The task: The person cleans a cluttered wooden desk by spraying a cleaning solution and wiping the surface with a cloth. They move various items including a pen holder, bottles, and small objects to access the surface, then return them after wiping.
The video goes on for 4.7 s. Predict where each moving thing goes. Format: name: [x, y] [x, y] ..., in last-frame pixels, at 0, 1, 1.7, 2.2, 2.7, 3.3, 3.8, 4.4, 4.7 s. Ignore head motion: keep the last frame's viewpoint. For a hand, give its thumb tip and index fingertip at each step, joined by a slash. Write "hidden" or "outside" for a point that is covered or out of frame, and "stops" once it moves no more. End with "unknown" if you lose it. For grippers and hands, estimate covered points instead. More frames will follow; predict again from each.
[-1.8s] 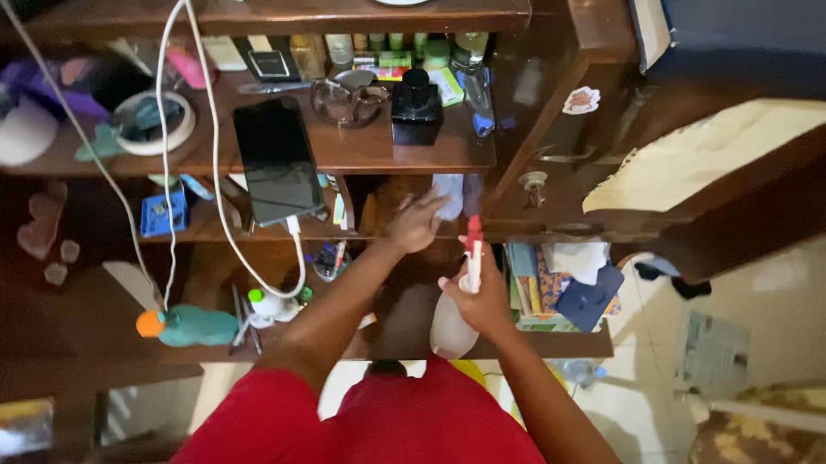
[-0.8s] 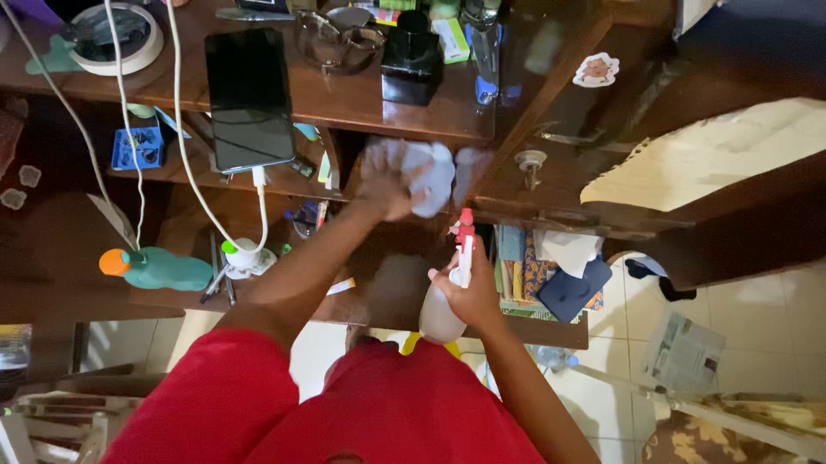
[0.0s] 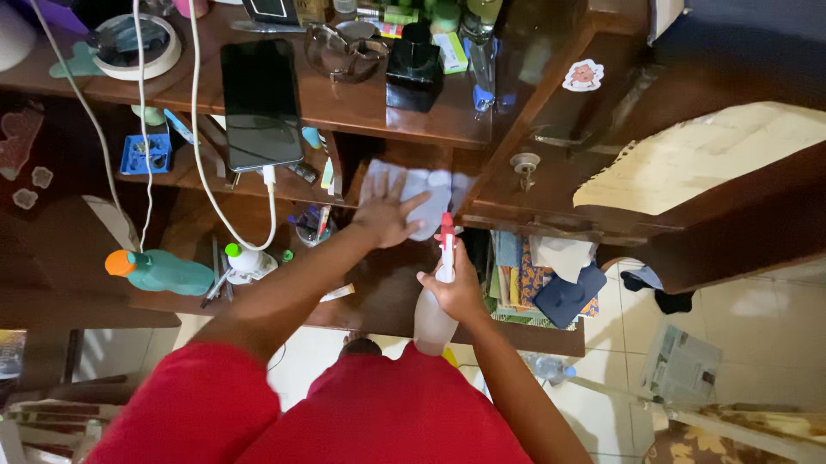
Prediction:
light blue-grey cloth: [412, 196] [411, 176] [401, 166] [407, 161] [417, 160] [406, 165] [408, 163] [392, 257] [372, 214]
spray bottle with red nozzle: [436, 296] [438, 294] [448, 304] [453, 301] [452, 295] [457, 299] [449, 297] [433, 284] [438, 291]
left hand: [426, 223]/[430, 189] [435, 209]/[442, 180] [419, 185]/[418, 155] [437, 187]/[435, 158] [449, 177]/[449, 150] [420, 185]/[415, 153] [429, 191]/[420, 154] [369, 272]/[392, 244] [362, 225]/[365, 201]
right hand: [420, 275]/[436, 237] [419, 278]/[435, 239] [431, 285]/[446, 247] [436, 281]/[452, 241] [436, 277]/[450, 235] [443, 282]/[458, 241] [432, 275]/[445, 231] [416, 253]/[423, 221] [417, 263]/[422, 234]

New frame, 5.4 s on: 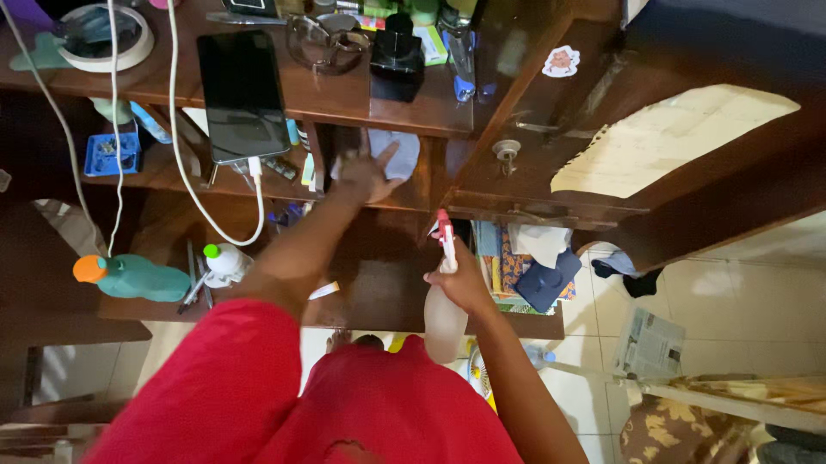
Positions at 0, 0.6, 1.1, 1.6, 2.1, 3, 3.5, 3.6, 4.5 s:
light blue-grey cloth: [391, 155] [403, 174] [401, 176] [396, 169] [400, 195] [369, 237] [419, 281] [422, 277] [478, 270]
spray bottle with red nozzle: [445, 299] [445, 297] [443, 297] [453, 296] [451, 301] [423, 267] [444, 221] stops
left hand: [409, 180]/[400, 141] [433, 212]/[425, 174] [423, 204]/[423, 175] [408, 199]/[412, 164] [398, 210]/[415, 191] [364, 256]/[364, 230] [416, 272]/[417, 240] [417, 280]/[425, 251] [438, 293]/[429, 250]
right hand: [427, 280]/[434, 237] [427, 279]/[436, 233] [427, 279]/[435, 233] [434, 282]/[442, 236] [433, 287]/[443, 240] [427, 279]/[447, 228] [465, 267]/[439, 231] [477, 253]/[437, 237] [499, 263]/[495, 248]

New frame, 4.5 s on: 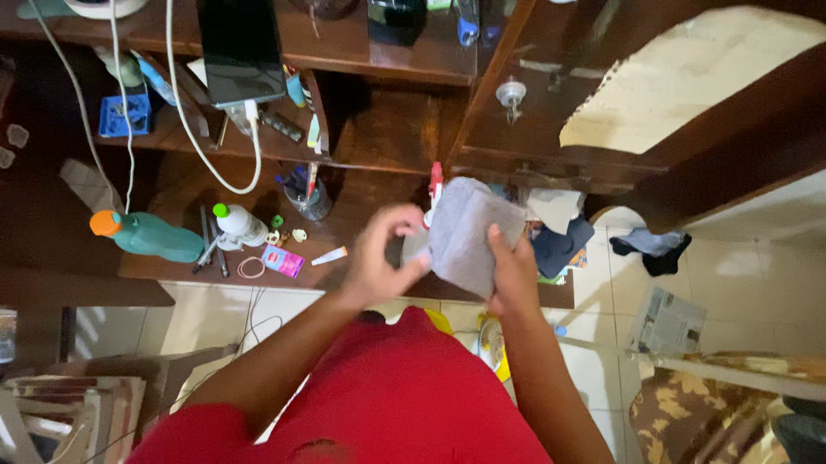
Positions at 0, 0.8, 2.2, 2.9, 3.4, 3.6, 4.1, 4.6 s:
light blue-grey cloth: [471, 236] [434, 211] [344, 152] [362, 124] [375, 137] [391, 126] [398, 126] [392, 137]
spray bottle with red nozzle: [422, 232] [366, 242] [330, 260] [304, 271] [317, 245] [315, 245] [313, 253] [327, 242]
left hand: [426, 257]/[417, 212] [385, 203]/[370, 184] [352, 204]/[350, 193] [320, 216]/[317, 197] [337, 175]/[337, 164] [339, 173]/[339, 165] [339, 181]/[341, 174] [343, 156]/[346, 157]
right hand: [493, 228]/[489, 213] [447, 206]/[443, 194] [353, 158]/[354, 134] [339, 144]/[339, 123] [368, 177]/[362, 151] [373, 152]/[376, 120] [379, 145]/[383, 116] [377, 171]/[376, 137]

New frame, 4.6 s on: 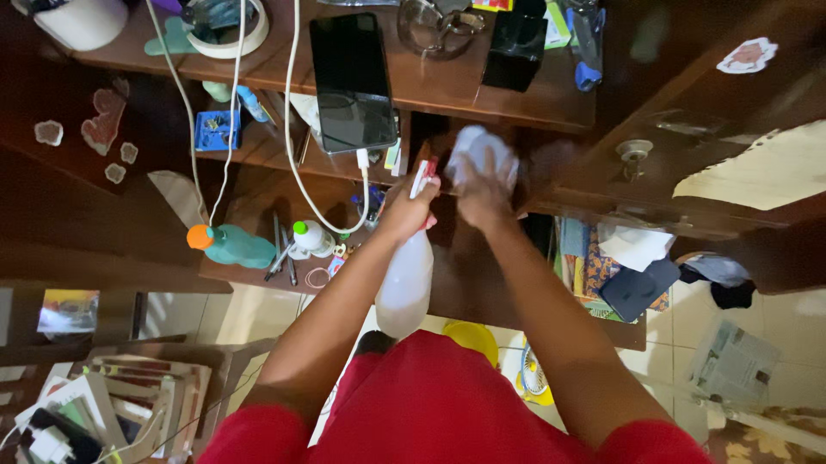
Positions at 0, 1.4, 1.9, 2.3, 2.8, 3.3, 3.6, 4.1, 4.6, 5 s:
light blue-grey cloth: [481, 156] [490, 153] [453, 147] [464, 144] [484, 247] [536, 295] stops
spray bottle with red nozzle: [409, 263] [415, 277] [420, 289] [404, 280] [435, 280] [536, 270] [512, 270] [502, 259] stops
clear pen holder with pens: [370, 206] [370, 206] [370, 206] [370, 206] [370, 206] [370, 206] [370, 206] [385, 200] [426, 268] [424, 267]
left hand: [437, 178]/[434, 176] [436, 193]/[436, 192] [447, 209]/[448, 208] [433, 208]/[433, 199] [459, 224]/[458, 203] [562, 257]/[548, 215] [518, 267]/[499, 218] [396, 229]/[391, 211] [411, 294]/[409, 281] [316, 281]/[307, 263]
right hand: [459, 189]/[461, 154] [468, 178]/[475, 146] [437, 180]/[430, 149] [434, 157]/[441, 132] [482, 263]/[493, 241] [533, 314]/[555, 297] [506, 340]/[499, 326] [461, 322]/[469, 321] [418, 314]/[440, 250] [404, 303]/[422, 254]

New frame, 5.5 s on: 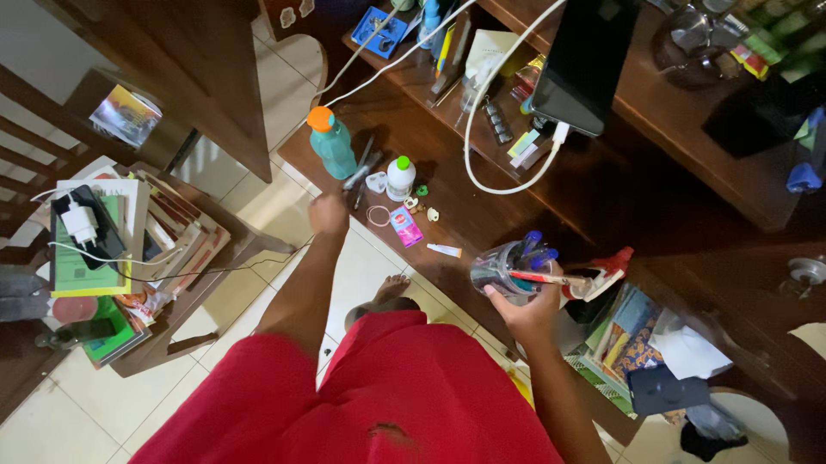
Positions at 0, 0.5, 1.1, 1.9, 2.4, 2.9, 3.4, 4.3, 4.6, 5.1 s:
clear pen holder with pens: [511, 271] [508, 266] [519, 270] [489, 259] [507, 270] [509, 260] [519, 255] [563, 288] [575, 295] [570, 292]
grey pen: [360, 173] [426, 233] [500, 273] hidden hidden hidden hidden hidden hidden hidden
pair of dark grey pens: [363, 162] [363, 162] [363, 162] [363, 162] [361, 163] [359, 173] [350, 191] [565, 284] [565, 268] [574, 279]
left hand: [343, 193]/[339, 192] [442, 273]/[444, 261] [534, 280]/[522, 235] [441, 221]/[437, 212] [364, 190]/[356, 176] [351, 191]/[344, 186] [345, 215]/[341, 215] [560, 297]/[562, 280] [555, 277]/[568, 260] [583, 297]/[594, 269]
right hand: [488, 288]/[530, 258] [484, 284]/[529, 245] [489, 285]/[538, 249] [463, 278]/[481, 256] [482, 289]/[503, 283] [483, 277]/[510, 265] [491, 272]/[527, 235] [517, 298]/[560, 264] [526, 304]/[578, 276] [518, 304]/[569, 268]

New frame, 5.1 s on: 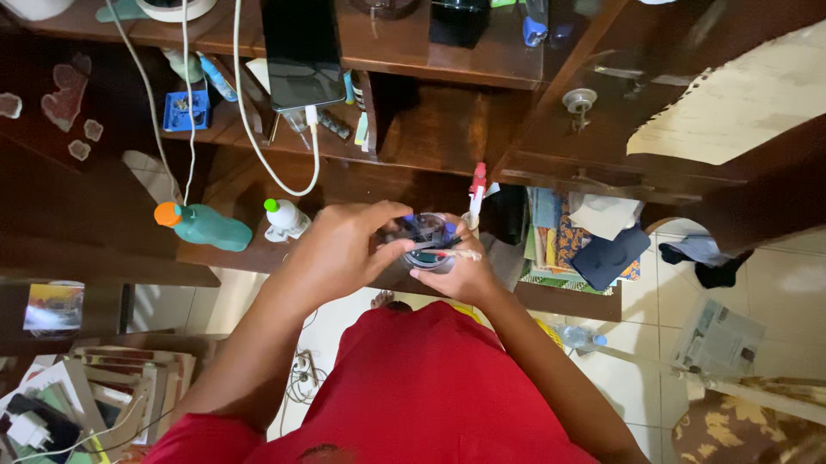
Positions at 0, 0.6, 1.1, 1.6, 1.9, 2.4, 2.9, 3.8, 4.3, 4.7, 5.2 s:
clear pen holder with pens: [430, 242] [427, 234] [427, 236] [422, 230] [417, 226] [442, 128] [460, 106] [465, 97] stops
teal bottle with orange cap: [205, 226] [205, 226] [205, 226] [205, 226] [205, 226] [205, 226] [205, 226] [205, 226] [258, 272] [412, 215] [432, 148]
left hand: [406, 246]/[404, 217] [403, 257]/[394, 222] [420, 227]/[424, 209] [429, 271]/[394, 194] [432, 256]/[404, 206] [456, 154]/[426, 110] [491, 94]/[478, 72] [198, 229]/[129, 242] [285, 284]/[243, 256] [402, 253]/[379, 186] [419, 184]/[397, 129]
right hand: [415, 275]/[437, 219] [411, 268]/[419, 227] [406, 264]/[428, 208] [408, 258]/[425, 211] [422, 250]/[438, 192] [414, 214]/[457, 157] [440, 141]/[466, 118] [356, 240]/[363, 245] [345, 287]/[345, 241] [436, 181]/[415, 162] [423, 160]/[438, 132]

